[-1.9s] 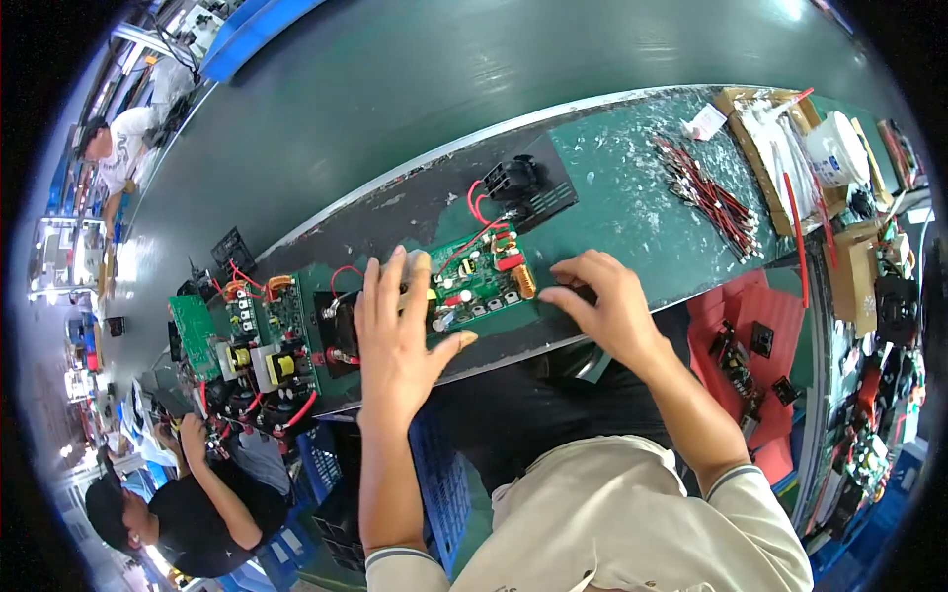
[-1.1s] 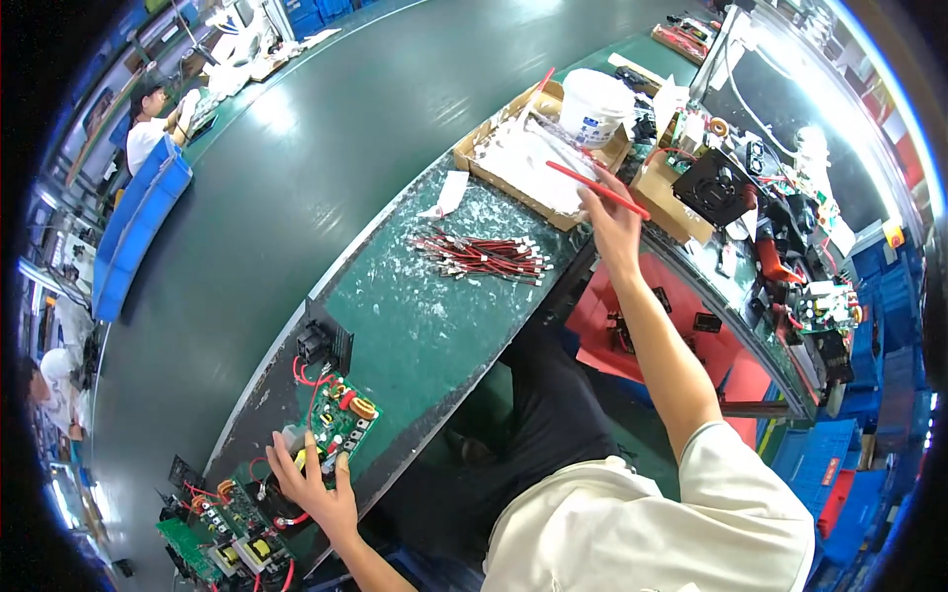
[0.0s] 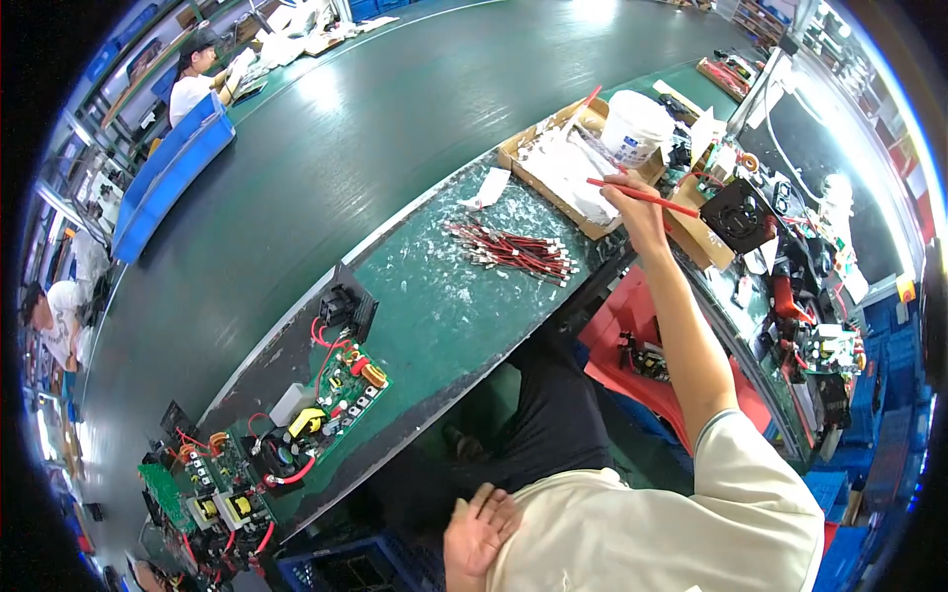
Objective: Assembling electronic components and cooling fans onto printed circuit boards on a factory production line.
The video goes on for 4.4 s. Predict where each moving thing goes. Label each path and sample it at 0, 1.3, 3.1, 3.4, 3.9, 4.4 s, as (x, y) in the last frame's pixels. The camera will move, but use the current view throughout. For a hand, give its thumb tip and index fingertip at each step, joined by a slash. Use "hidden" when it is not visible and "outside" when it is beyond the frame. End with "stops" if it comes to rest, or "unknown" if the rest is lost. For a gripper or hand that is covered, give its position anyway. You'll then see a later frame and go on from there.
long red-handled brush: (640, 195) (591, 190) (365, 402) (370, 410) (402, 387) (386, 416)
left hand: (453, 501)/(480, 487) (405, 479)/(386, 461) (381, 416)/(294, 405) (383, 416)/(298, 402) (384, 418)/(294, 407) (381, 421)/(292, 409)
right hand: (606, 188)/(605, 181) (586, 184)/(583, 169) (363, 405)/(347, 404) (356, 408)/(341, 407) (408, 381)/(382, 371) (367, 428)/(347, 428)

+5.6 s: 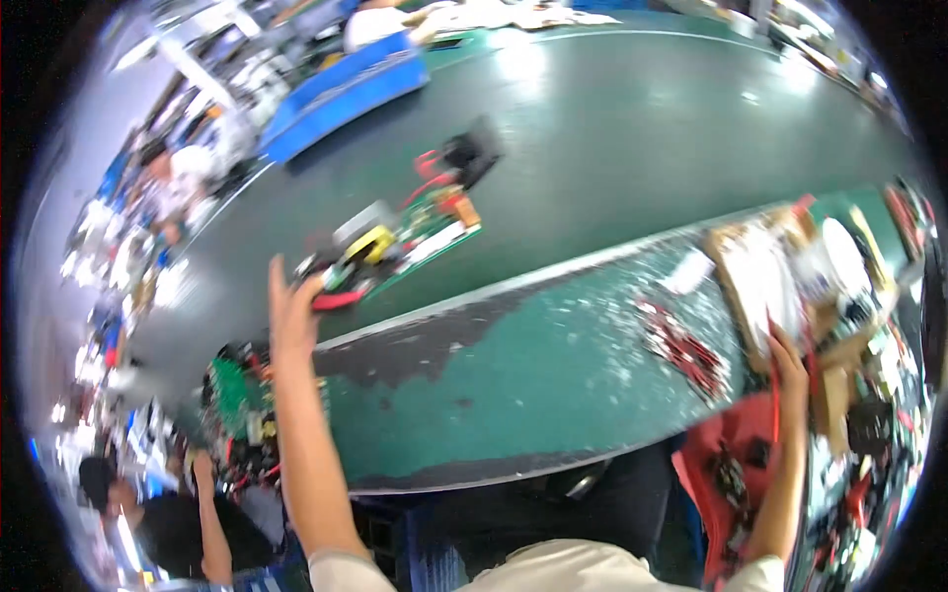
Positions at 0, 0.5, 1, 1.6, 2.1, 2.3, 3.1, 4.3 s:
green circuit board assembly with fan and black panels: (388, 244) (307, 276) stops
long red-handled brush: (775, 377) (767, 357) stops
green circuit board assembly with fan and red wires: (264, 403) (264, 403) (264, 403) (321, 440) (451, 444) (441, 450) (472, 417) (504, 421)
black vented socket panel: (265, 349) (265, 349) (265, 349) (337, 336) (602, 324) (601, 326) (614, 490) hidden
left hand: (315, 281)/(283, 259) (321, 254)/(268, 229) (276, 471)/(228, 466) (293, 497)/(231, 460) (392, 451)/(352, 389) (424, 541)/(439, 504) (416, 376)/(411, 338) (487, 384)/(476, 352)
right hand: (772, 356)/(767, 330) (598, 513)/(584, 493) unknown

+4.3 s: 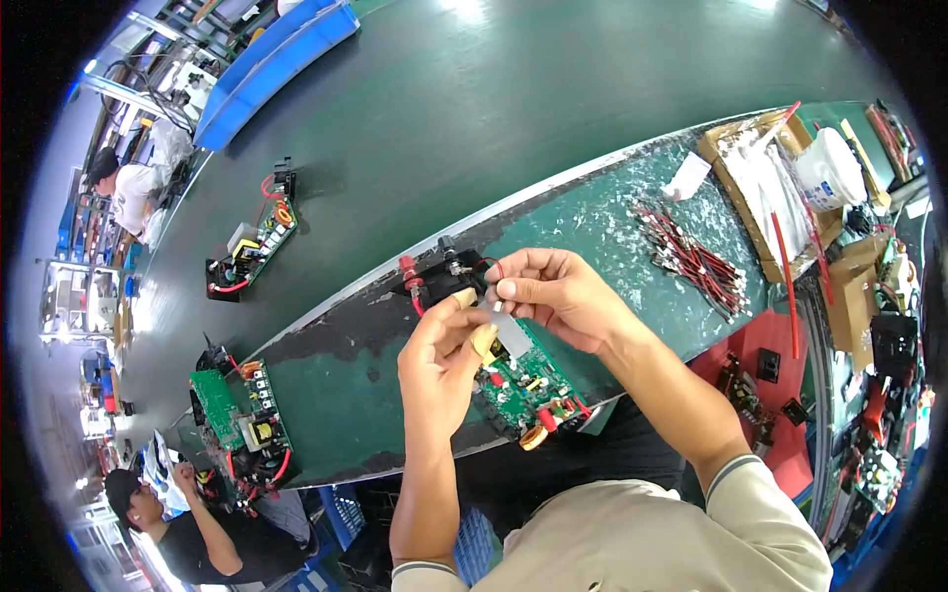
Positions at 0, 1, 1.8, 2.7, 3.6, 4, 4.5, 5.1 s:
green circuit board assembly with fan and red wires: (511, 370) (498, 353) (500, 358) (520, 369) (520, 369) (497, 362) stops
white glue tube: (687, 176) (687, 176) (687, 176) (662, 180) (566, 254) (560, 282) (545, 319) (541, 317)
left hand: (485, 330)/(466, 294) (477, 356)/(436, 325) (470, 367)/(427, 346) (474, 353)/(418, 315) (494, 308)/(406, 242) (460, 333)/(422, 289) (467, 343)/(426, 310) (465, 343)/(427, 307)
right hand: (504, 284)/(493, 274) (495, 285)/(496, 280) (484, 302)/(484, 296) (671, 187)/(660, 177) (530, 266)/(505, 262) (533, 279)/(522, 263) (524, 322)/(515, 280) (523, 322)/(517, 280)

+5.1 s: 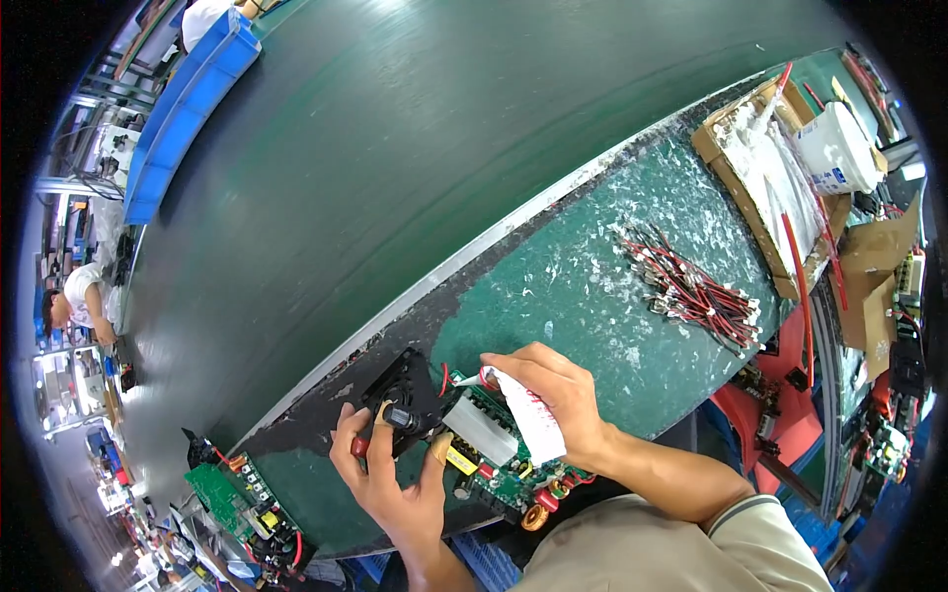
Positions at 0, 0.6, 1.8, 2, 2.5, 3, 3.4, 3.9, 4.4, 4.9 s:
green circuit board assembly with fan and red wires: (481, 448) (481, 447) (458, 463) (453, 471) (468, 541) (422, 474) stops
black vented socket panel: hidden hidden (586, 439) (582, 463) (673, 492) (602, 377) stops
white glue tube: (524, 411) (525, 410) (590, 281) (590, 281) (590, 281) (591, 279) (585, 248) stops
left hand: (444, 437)/(390, 414) (446, 436)/(389, 416) (378, 464)/(338, 447) (378, 490)/(343, 479) (385, 528)/(362, 521) (311, 530)/(275, 519) outside/(169, 577) outside (544, 565)/(532, 523) (647, 543)/(658, 514)
right hand: (505, 402)/(488, 358) (504, 401)/(488, 356) (606, 431)/(589, 409) (597, 463)/(584, 441) (692, 474)/(692, 457) (633, 261)/(632, 230) (570, 449)/(550, 440) (505, 538)/(486, 561) (591, 525)/(556, 511) (709, 256)/(711, 243)

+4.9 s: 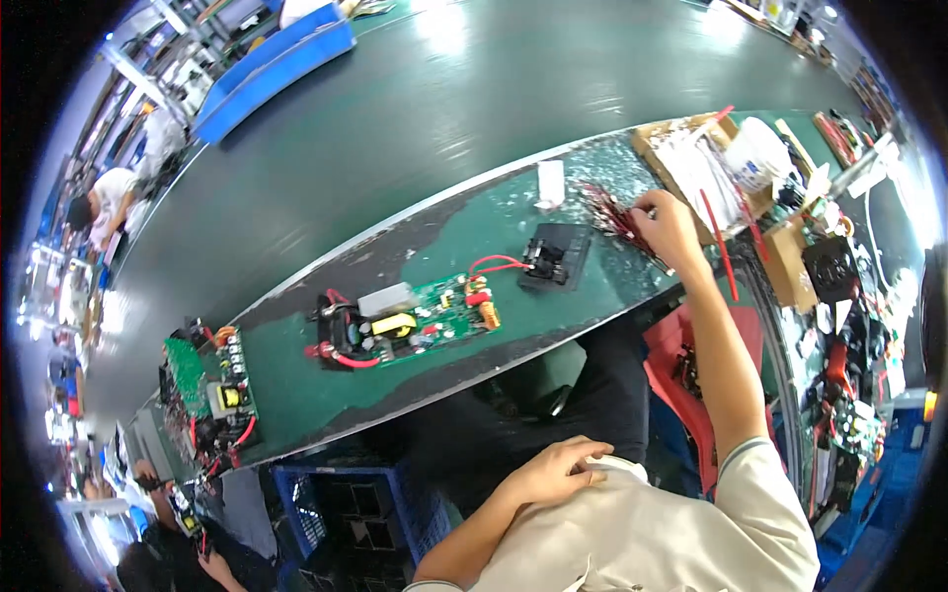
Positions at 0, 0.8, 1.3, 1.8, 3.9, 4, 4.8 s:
thin red and black wire with white connectors: (634, 219) (689, 189) (569, 281) (530, 347) (453, 320) (453, 321) (430, 290)
left hand: (600, 480)/(609, 449) (581, 404)/(578, 362) (547, 344)/(536, 316) (481, 386)/(474, 344) (457, 361)/(420, 316) (456, 360)/(421, 315) (422, 302)/(424, 278)
right hand: (636, 211)/(639, 206) (728, 159)/(722, 154) (605, 259)/(597, 243) (502, 384)/(490, 374) (441, 323)/(423, 307) (441, 323)/(423, 307) (449, 283)/(450, 284)

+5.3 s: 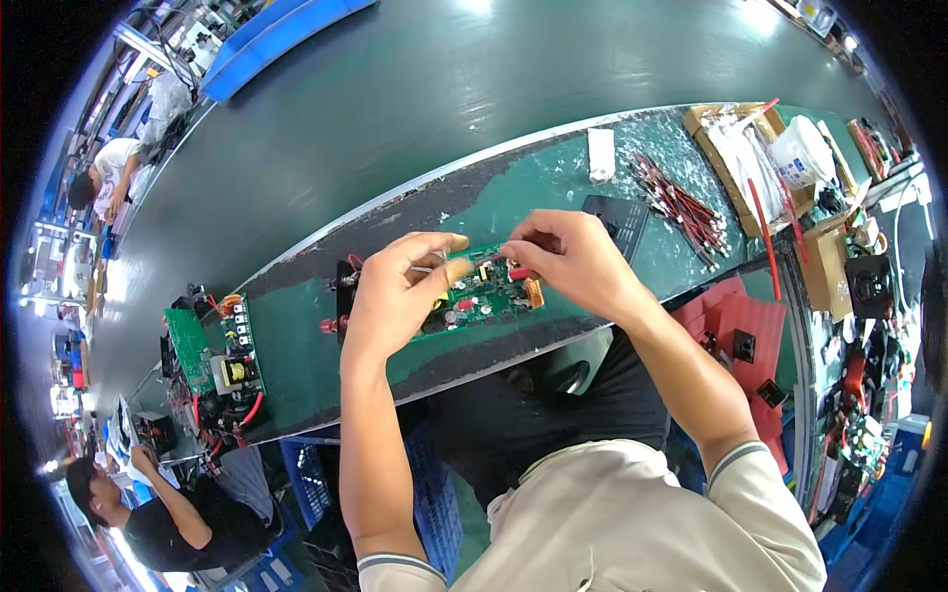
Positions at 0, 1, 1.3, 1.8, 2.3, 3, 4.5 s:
black vented socket panel: (616, 225) (605, 233) (609, 235) (611, 238) (541, 209) (535, 212) (564, 209)
thin red and black wire with white connectors: (477, 253) (467, 273) (470, 282) (482, 263) (521, 250) (524, 250) (521, 270)
left hand: (456, 265)/(462, 244) (466, 282)/(461, 266) (468, 299)/(457, 281) (467, 276)/(472, 252) (507, 269)/(517, 246) (509, 266)/(521, 247) (508, 287)/(518, 269)
right hand: (510, 249)/(517, 252) (612, 245)/(610, 242) (617, 255)/(616, 236) (613, 268)/(615, 237) (542, 259)/(538, 236) (545, 263)/(546, 222) (536, 277)/(538, 266)

